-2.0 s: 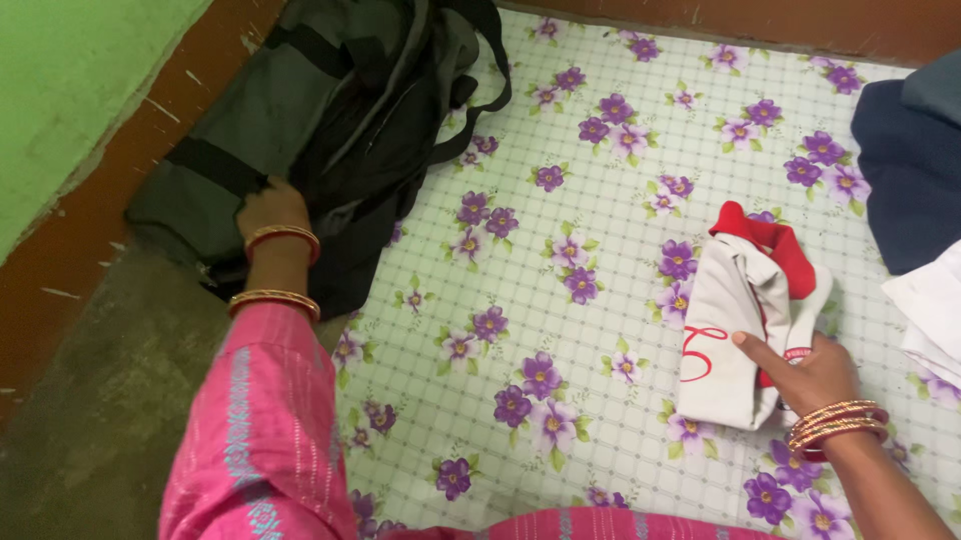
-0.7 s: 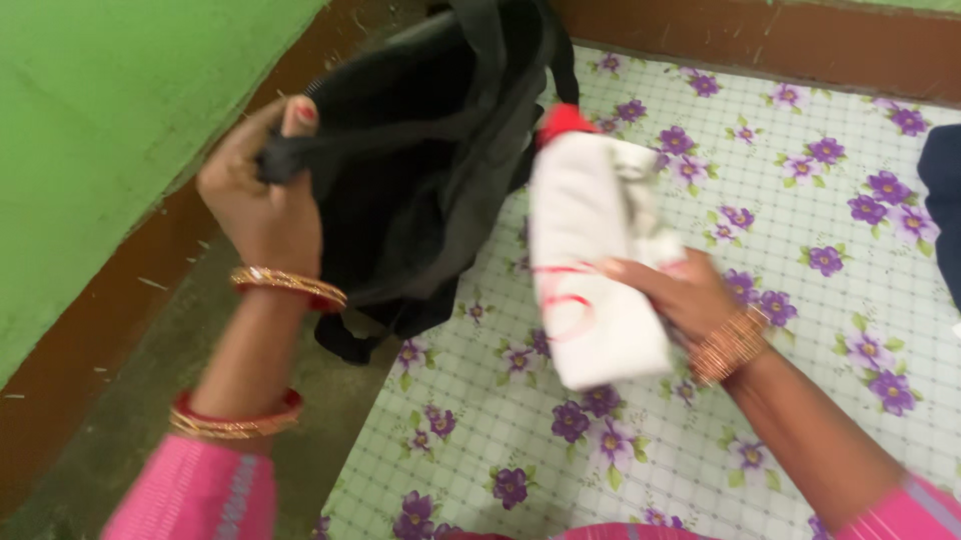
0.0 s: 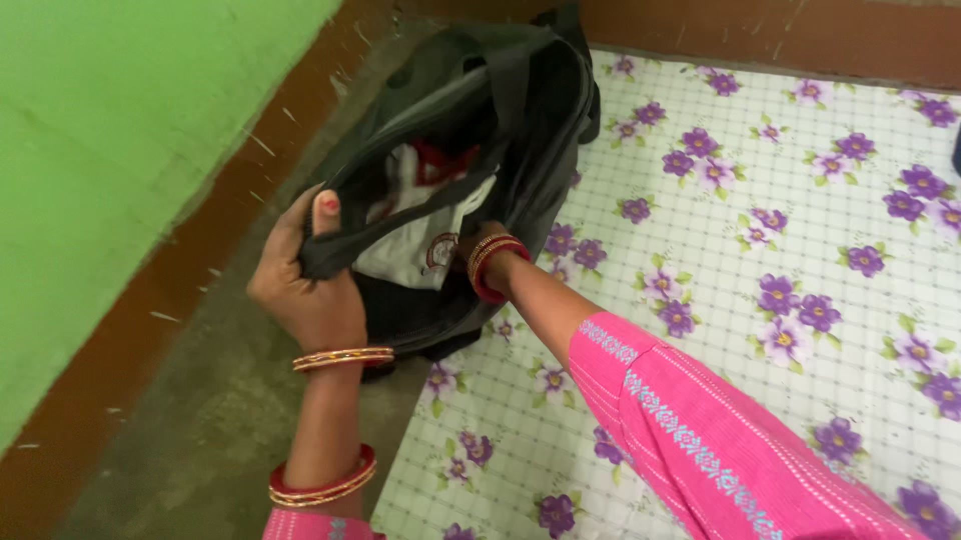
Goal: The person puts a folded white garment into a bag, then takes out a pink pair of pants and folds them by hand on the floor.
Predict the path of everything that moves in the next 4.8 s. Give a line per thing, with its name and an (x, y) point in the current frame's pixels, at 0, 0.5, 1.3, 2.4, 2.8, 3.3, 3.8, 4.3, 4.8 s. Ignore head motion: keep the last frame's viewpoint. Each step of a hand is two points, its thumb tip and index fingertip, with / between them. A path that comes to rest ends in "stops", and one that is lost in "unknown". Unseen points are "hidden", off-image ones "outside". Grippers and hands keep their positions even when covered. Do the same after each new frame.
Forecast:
folded white garment with red trim: (425, 218) (423, 222) (456, 247) hidden hidden hidden hidden hidden hidden
dark green duffel bag: (443, 187) (430, 191) (436, 220) (462, 191) (489, 202) (749, 278) stops
left hand: (321, 193)/(310, 187) (268, 189)/(275, 197) (569, 377)/(592, 346) (427, 316)/(415, 310) (446, 338)/(431, 327) (657, 502)/(646, 460) outside/(871, 347) (893, 333)/(891, 343) outside
right hand: (450, 235)/(452, 232) (444, 247)/(478, 225) (489, 92)/(431, 140) (492, 234)/(492, 200) (658, 345)/(647, 306) outside outside outside outside

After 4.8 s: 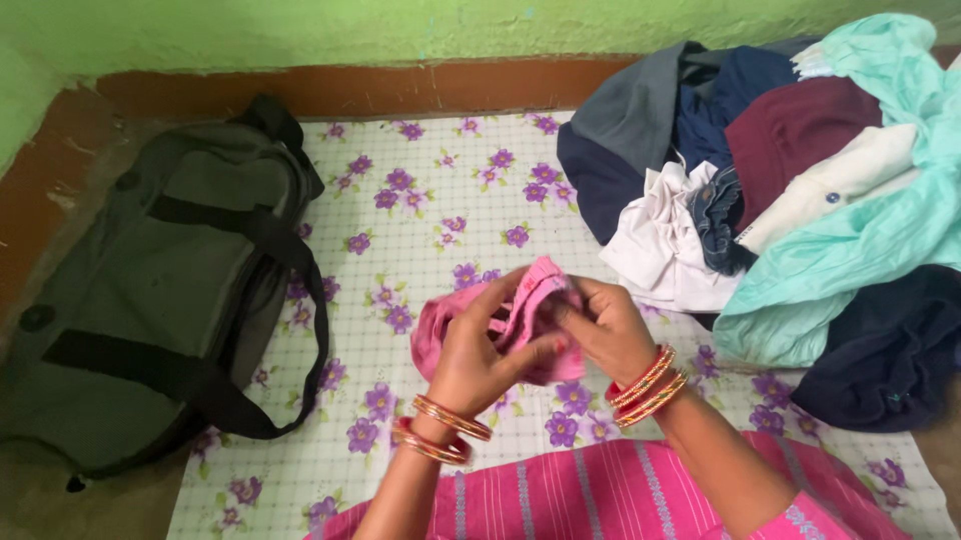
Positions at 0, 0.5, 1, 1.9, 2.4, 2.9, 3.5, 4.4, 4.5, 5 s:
pink floral pants: (503, 327) (439, 323) (514, 295) (471, 390) (481, 317) (473, 289) (465, 307) (439, 318) (437, 315) (435, 295)
left hand: (533, 337)/(510, 269) (411, 304)/(402, 259) (429, 347)/(424, 309) (366, 273)/(358, 246) (445, 346)/(398, 235) (390, 320)/(345, 323) (385, 401)/(370, 408) (413, 355)/(368, 323) stops
right hand: (552, 307)/(539, 295) (591, 303)/(600, 237) (705, 300)/(689, 245) (622, 501)/(582, 466) (567, 310)/(564, 311) (574, 343)/(562, 298) (571, 335)/(557, 318) (552, 236)/(569, 220) (548, 232)/(557, 222) (560, 257)/(567, 256)

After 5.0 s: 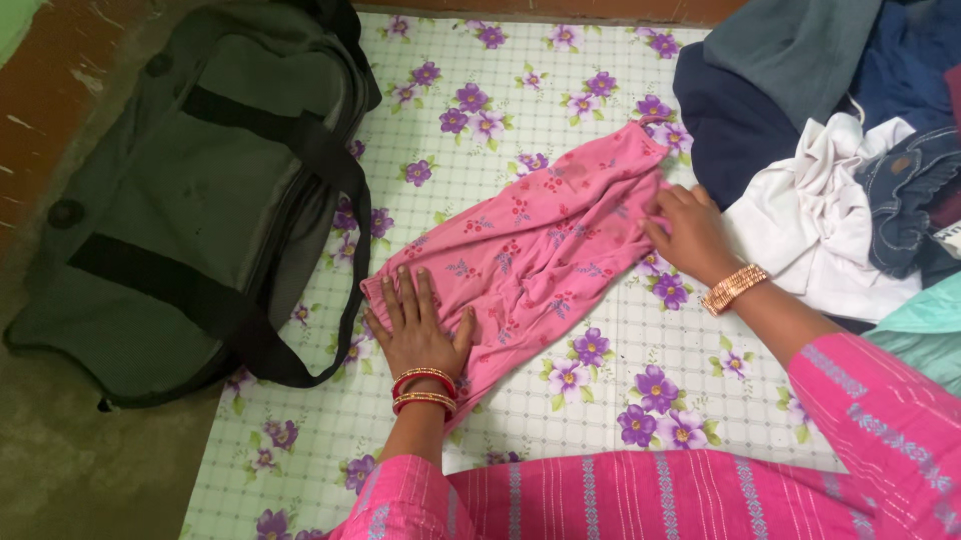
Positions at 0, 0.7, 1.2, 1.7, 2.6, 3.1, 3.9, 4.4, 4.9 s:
pink floral pants: (518, 262) (519, 284) (518, 280) (517, 280) (520, 283) (513, 285) (516, 306) (520, 302) (514, 312)
left hand: (468, 311)/(419, 267) (467, 312)/(417, 268) (466, 311)/(417, 267) (465, 311)/(417, 265) (470, 326)/(423, 272) (520, 407)/(502, 368) (425, 418)/(425, 381) (448, 410)/(421, 368) (467, 329)/(440, 285)
right hand: (654, 215)/(663, 214) (695, 259)/(698, 260) (628, 145)/(649, 108) (657, 109)/(678, 73) (650, 222)/(619, 195) (690, 297)/(691, 269) (721, 195)/(717, 186) (757, 314)/(762, 290) (618, 323)/(606, 287)

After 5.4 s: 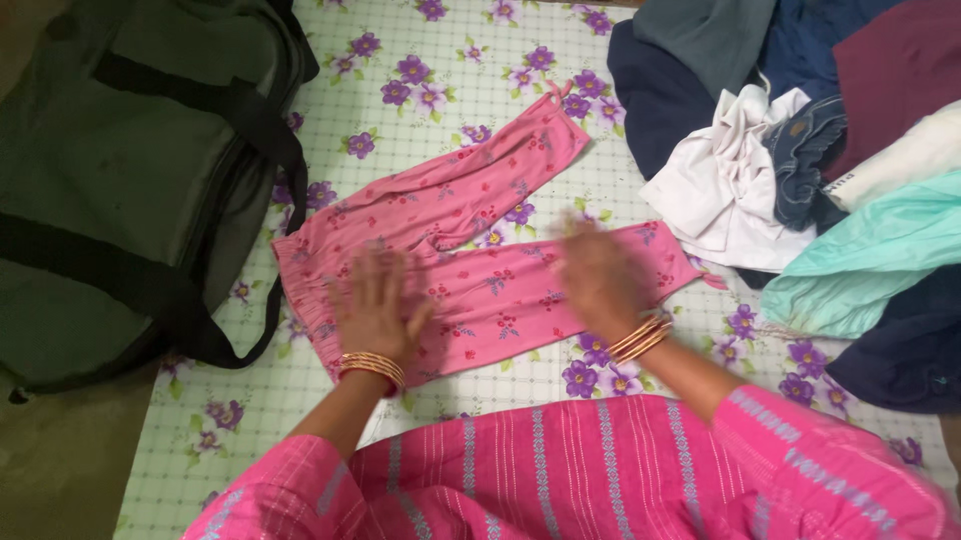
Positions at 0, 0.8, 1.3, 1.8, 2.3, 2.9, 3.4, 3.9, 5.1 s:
pink floral pants: (458, 262) (449, 271) (449, 258) (471, 263) (459, 255) (462, 258) (464, 246) (460, 249) (437, 241)
left hand: (427, 296)/(384, 253) (416, 362)/(408, 297) (555, 370)/(566, 301) (427, 355)/(434, 294) (540, 366)/(549, 304) (387, 314)/(372, 258) (452, 305)/(436, 249) (518, 320)/(514, 258) (561, 161)/(551, 105)
right hand: (558, 268)/(553, 231) (607, 287)/(626, 235) (606, 286)/(628, 233) (608, 289)/(632, 237) (610, 285)/(631, 236) (611, 287)/(630, 237) (612, 286)/(632, 236) (611, 284)/(631, 234) (610, 278)/(631, 228)

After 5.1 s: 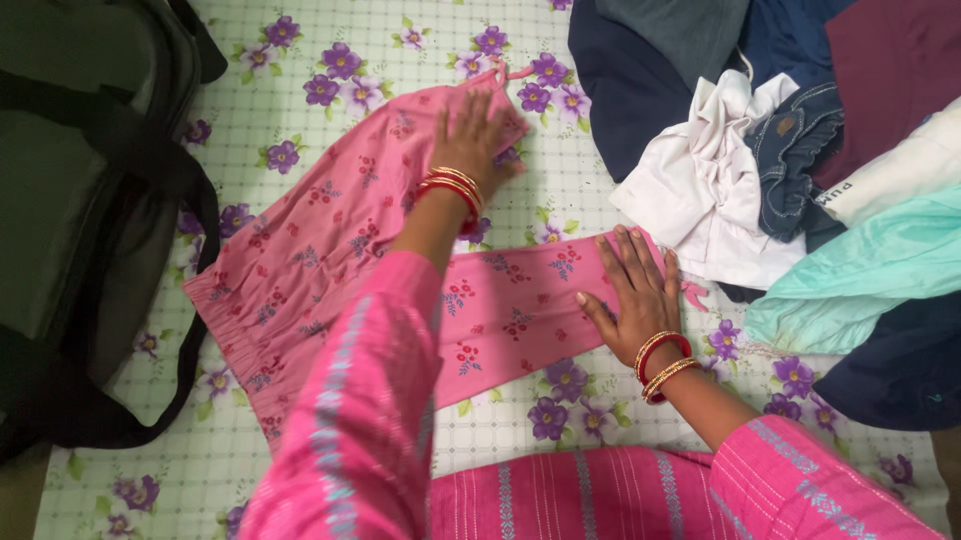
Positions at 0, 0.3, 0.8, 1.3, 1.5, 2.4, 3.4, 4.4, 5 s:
pink floral pants: (378, 262) (384, 273) (409, 275) (409, 275) (409, 275) (405, 280) (393, 257) (418, 260) (390, 264)
left hand: (521, 159)/(507, 94) (510, 140)/(503, 134) (627, 481)/(637, 430) (655, 472)/(654, 460) (654, 397)/(675, 375) (394, 314)/(371, 278) (336, 291)/(251, 236) unknown
right hand: (579, 297)/(602, 239) (579, 296)/(601, 237) (580, 301)/(604, 242) (578, 296)/(599, 236) (579, 300)/(600, 241) (577, 301)/(597, 243) (546, 85)/(533, 63) (526, 57)/(515, 24) (485, 115)/(505, 64)

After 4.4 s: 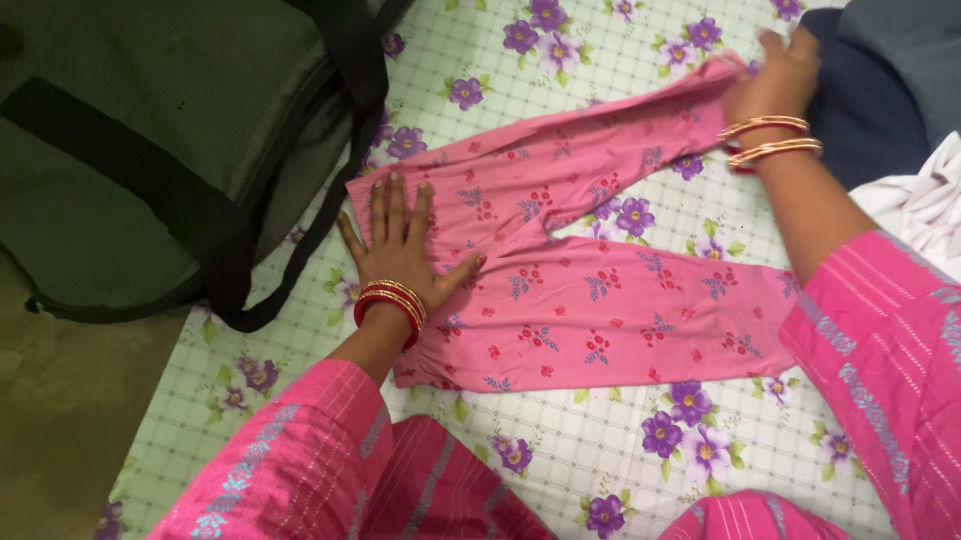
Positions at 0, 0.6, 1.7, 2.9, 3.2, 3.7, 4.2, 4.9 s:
pink floral pants: (548, 247) (547, 250) (540, 260) (550, 286) (549, 272) (538, 264) stops
right hand: (754, 70)/(759, 32) (692, 123)/(734, 73) (691, 328)/(738, 272) (557, 377)/(590, 301) (672, 346)/(720, 283) (741, 157)/(771, 126) (724, 134)/(731, 132) (742, 131)/(762, 106)

